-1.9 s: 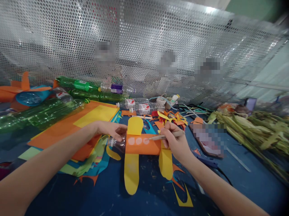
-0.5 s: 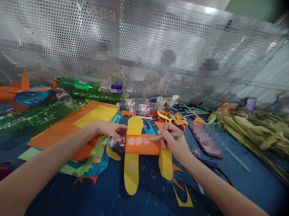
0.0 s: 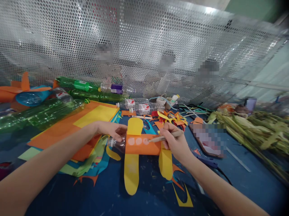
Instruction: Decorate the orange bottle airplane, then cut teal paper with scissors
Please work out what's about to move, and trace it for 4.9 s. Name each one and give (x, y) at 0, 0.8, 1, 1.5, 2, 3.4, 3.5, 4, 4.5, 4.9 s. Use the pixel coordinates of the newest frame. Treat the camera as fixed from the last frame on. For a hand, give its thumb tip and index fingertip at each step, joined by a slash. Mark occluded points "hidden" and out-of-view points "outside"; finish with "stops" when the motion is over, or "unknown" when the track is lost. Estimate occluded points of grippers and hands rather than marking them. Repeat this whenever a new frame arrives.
orange bottle airplane with yellow wings: (140, 145) (140, 145) (140, 145) (140, 145) (140, 145) (140, 145) (140, 145) (139, 136) (140, 138) (141, 128)
gray marker pen: (166, 137) (163, 137) (163, 137) (163, 137) (164, 137) (163, 138) (163, 139) (182, 125) (182, 134) (186, 123)
left hand: (121, 143)/(137, 135) (121, 143)/(137, 135) (121, 143)/(137, 135) (121, 143)/(137, 135) (121, 143)/(137, 135) (121, 143)/(137, 135) (121, 143)/(136, 135) (121, 136)/(132, 131) (122, 136)/(134, 129) (125, 128)/(132, 124)
right hand: (159, 128)/(168, 136) (157, 128)/(165, 138) (157, 128)/(165, 137) (156, 128)/(165, 136) (158, 128)/(166, 136) (157, 129)/(165, 137) (156, 130)/(165, 137) (180, 116)/(181, 125) (177, 123)/(175, 130) (182, 118)/(182, 118)

